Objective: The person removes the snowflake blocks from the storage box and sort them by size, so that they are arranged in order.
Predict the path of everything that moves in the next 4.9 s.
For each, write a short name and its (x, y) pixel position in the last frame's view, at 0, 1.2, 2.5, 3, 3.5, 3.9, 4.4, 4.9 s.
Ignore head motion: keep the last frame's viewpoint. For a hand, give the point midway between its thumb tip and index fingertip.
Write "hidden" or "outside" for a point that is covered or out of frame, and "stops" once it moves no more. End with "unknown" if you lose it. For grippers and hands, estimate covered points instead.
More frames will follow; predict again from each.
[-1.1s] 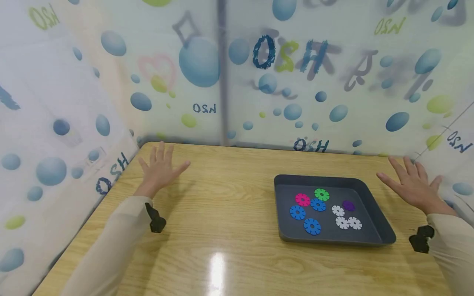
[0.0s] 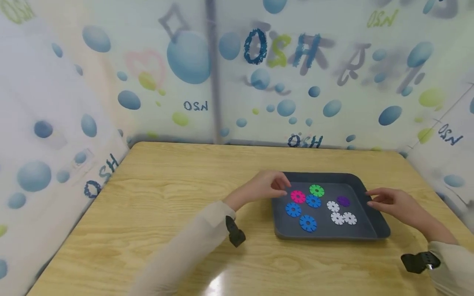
large blue snowflake block: (308, 223) (308, 224) (279, 206) (262, 210) stops
left hand: (283, 191) (305, 221) (275, 203) (257, 208) (256, 206) (256, 206) (261, 196) (291, 195)

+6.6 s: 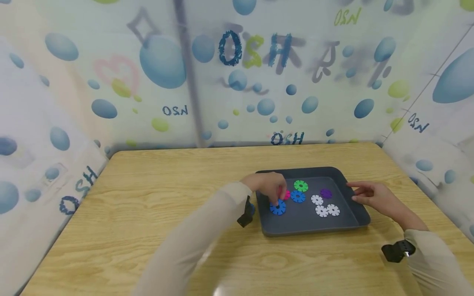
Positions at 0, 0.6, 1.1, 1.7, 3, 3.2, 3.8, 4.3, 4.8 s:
large blue snowflake block: (278, 207) (263, 197) (231, 209) (231, 212) hidden hidden hidden hidden hidden
left hand: (275, 202) (258, 193) (228, 204) (227, 206) (276, 191) (282, 190) (282, 195) (281, 195) (274, 190)

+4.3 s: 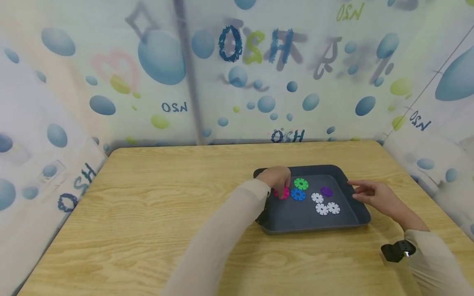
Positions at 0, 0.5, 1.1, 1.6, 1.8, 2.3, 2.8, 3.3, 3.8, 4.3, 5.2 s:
large pink snowflake block: (282, 193) (277, 193) (261, 189) (219, 209) stops
large blue snowflake block: (298, 194) (298, 194) (298, 194) (298, 194) (298, 194) (298, 194) (298, 194) (298, 194) (299, 195) (299, 195) (288, 193)
left hand: (281, 193) (274, 188) (257, 186) (216, 203) (211, 204) (211, 204) (227, 195) (275, 187) (293, 192) (293, 192) (282, 188)

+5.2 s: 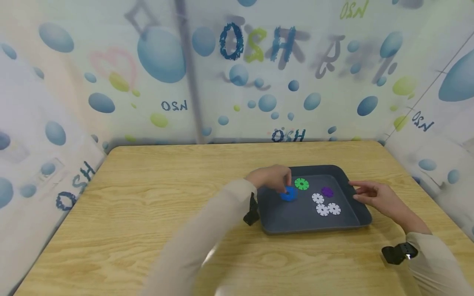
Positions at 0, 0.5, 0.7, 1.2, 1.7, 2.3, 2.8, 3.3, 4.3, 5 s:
large blue snowflake block: (288, 193) (254, 187) (231, 188) (199, 208) (197, 213) stops
large green snowflake block: (301, 184) (301, 184) (301, 184) (301, 184) (301, 184) (301, 184) (301, 184) (302, 184) (303, 192) (288, 193)
left hand: (282, 188) (248, 182) (227, 184) (195, 202) (193, 207) (223, 195) (278, 186) (298, 187) (297, 193) (286, 188)

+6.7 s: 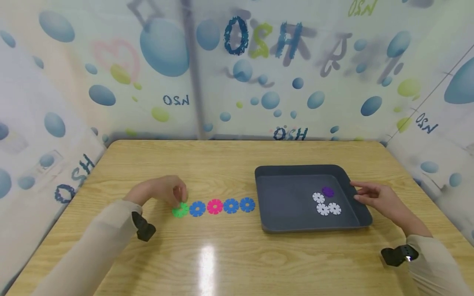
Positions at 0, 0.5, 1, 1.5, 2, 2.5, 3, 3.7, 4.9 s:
small white snowflake block: (318, 197) (318, 197) (318, 197) (318, 197) (319, 199) (319, 201) (318, 201) (276, 187) (162, 211)
left hand: (176, 204) (219, 189) (285, 190) (314, 196) (312, 198) (313, 199) (312, 199) (273, 183) (160, 209)

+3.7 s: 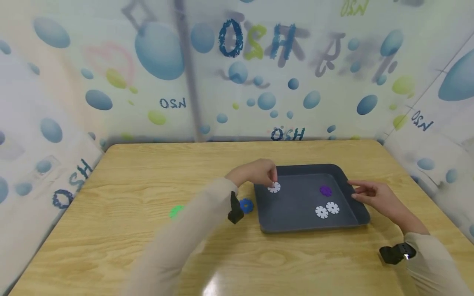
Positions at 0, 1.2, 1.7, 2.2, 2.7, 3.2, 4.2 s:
small white snowflake block: (274, 187) (161, 214) stops
small white snowflake block: (321, 212) (321, 212) (321, 212) (321, 212) (321, 212) (323, 213) (307, 204)
left hand: (270, 184) (159, 212) (166, 204) (246, 192) (309, 204) (319, 209) (303, 201)

